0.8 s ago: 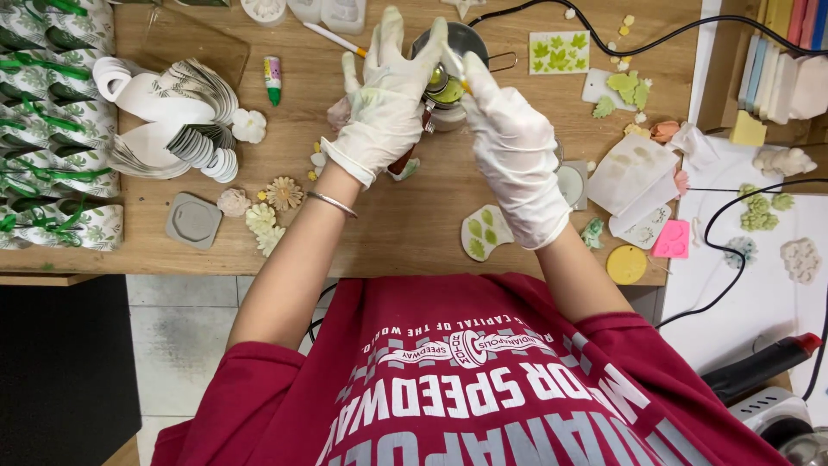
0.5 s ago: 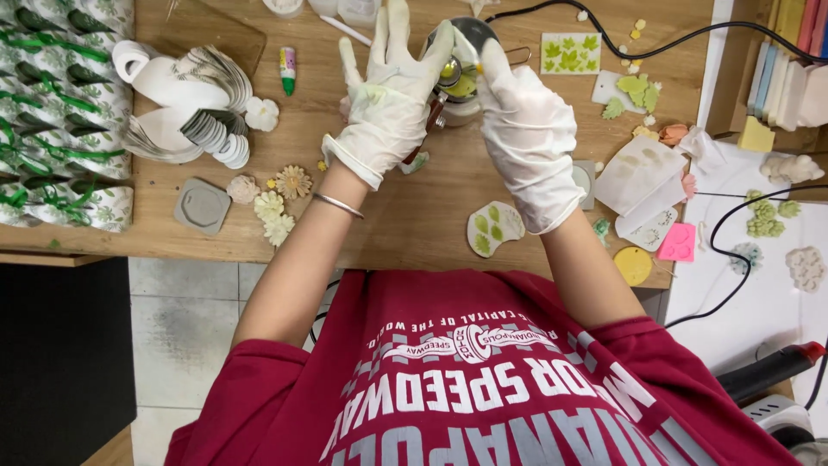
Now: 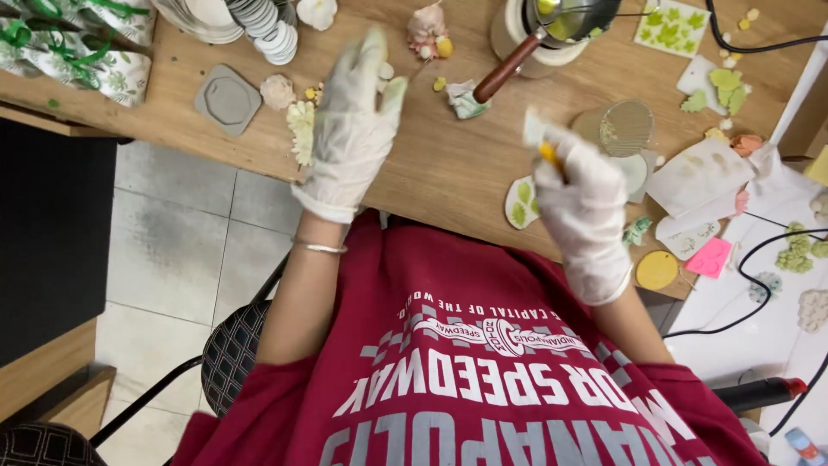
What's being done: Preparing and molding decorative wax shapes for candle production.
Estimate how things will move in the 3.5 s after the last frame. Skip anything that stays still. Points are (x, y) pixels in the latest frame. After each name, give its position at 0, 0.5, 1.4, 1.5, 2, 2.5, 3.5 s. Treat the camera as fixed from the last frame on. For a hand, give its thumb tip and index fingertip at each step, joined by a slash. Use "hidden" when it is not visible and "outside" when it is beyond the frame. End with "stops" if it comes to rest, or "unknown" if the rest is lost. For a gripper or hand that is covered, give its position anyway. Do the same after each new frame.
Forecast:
small yellow-handled scraper knife: (541, 140) (461, 95) (397, 113) (388, 122) (365, 141) (383, 154) (618, 21)
left hand: (398, 81)/(377, 24) (363, 145)/(347, 124) (359, 155)/(351, 137) (357, 164)/(348, 151) (362, 179)/(333, 145) (380, 176)/(350, 127) (530, 52)/(500, 7)
right hand: (539, 156)/(535, 122) (454, 121)/(474, 77) (418, 120)/(410, 114) (407, 127)/(405, 119) (381, 145)/(384, 139) (395, 165)/(393, 147) (641, 47)/(632, 18)

